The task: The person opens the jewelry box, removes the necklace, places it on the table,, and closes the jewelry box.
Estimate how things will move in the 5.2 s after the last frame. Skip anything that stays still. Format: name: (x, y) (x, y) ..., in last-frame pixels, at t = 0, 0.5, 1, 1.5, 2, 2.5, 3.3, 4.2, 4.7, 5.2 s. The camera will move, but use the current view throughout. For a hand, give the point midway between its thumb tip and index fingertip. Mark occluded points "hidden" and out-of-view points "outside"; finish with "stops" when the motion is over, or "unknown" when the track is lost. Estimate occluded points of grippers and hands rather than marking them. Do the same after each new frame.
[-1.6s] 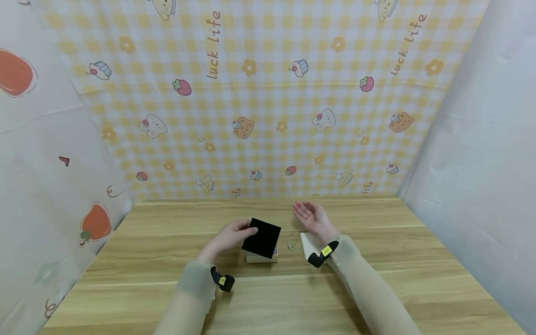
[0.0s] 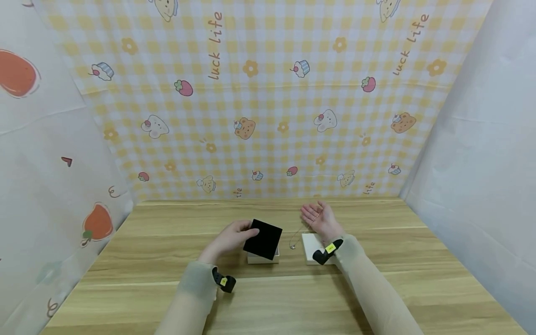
thin chain necklace with pendant: (296, 234) (298, 233) (300, 233) (303, 232) (305, 232) (306, 230) (309, 229) (311, 227) stops
right hand: (312, 204) (316, 204) (318, 204) (322, 205) (326, 205) (330, 206) (334, 205) (340, 203) unknown

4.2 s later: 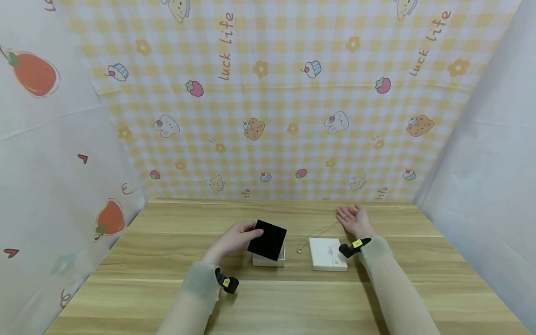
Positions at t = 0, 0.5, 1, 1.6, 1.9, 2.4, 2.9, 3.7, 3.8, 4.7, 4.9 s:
black square foam insert: (267, 240) (266, 240) (267, 241) (267, 240) (266, 239) (266, 237) (266, 234) (269, 225) stops
left hand: (259, 235) (258, 235) (259, 236) (259, 235) (256, 234) (257, 232) (257, 225) (259, 220) (259, 220) (254, 215) (254, 213)

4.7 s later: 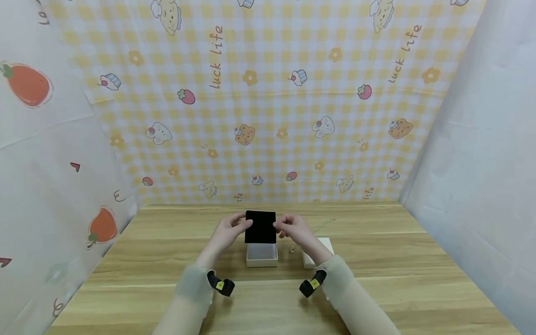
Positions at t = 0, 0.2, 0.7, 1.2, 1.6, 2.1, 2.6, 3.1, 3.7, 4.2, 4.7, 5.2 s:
black square foam insert: (260, 227) (261, 228) (262, 228) (263, 227) (263, 228) (262, 230) (262, 231) (262, 233) (262, 238) (262, 241) stops
left hand: (246, 217) (247, 215) (246, 226) (246, 224) (245, 224) (245, 226) (245, 228) (245, 230) (246, 236) (245, 238) stops
right hand: (272, 227) (272, 228) (273, 227) (275, 227) (275, 228) (276, 231) (274, 232) (273, 232) (273, 236) (274, 239) stops

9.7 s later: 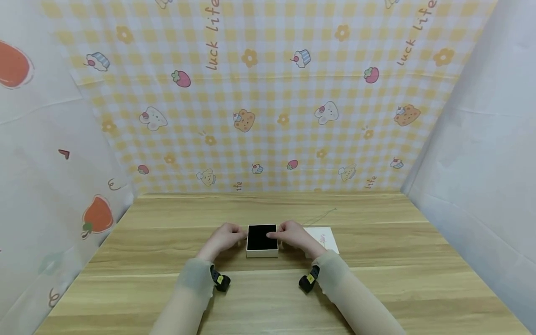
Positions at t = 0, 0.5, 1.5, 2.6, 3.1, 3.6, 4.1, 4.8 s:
right hand: (272, 239) (268, 237) (264, 238) (269, 230) (263, 236) (258, 237) stops

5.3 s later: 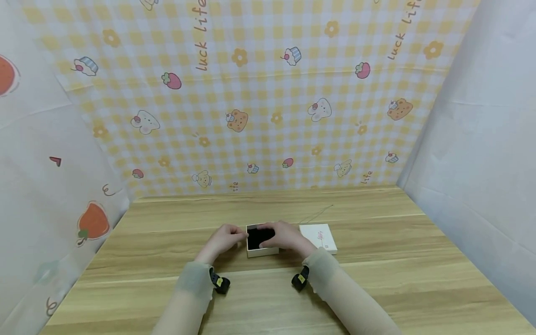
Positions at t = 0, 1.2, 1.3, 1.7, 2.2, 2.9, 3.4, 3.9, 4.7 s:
right hand: (254, 237) (267, 238) (266, 238) (266, 238) (265, 238) (268, 234) (268, 236) (267, 237) (282, 228)

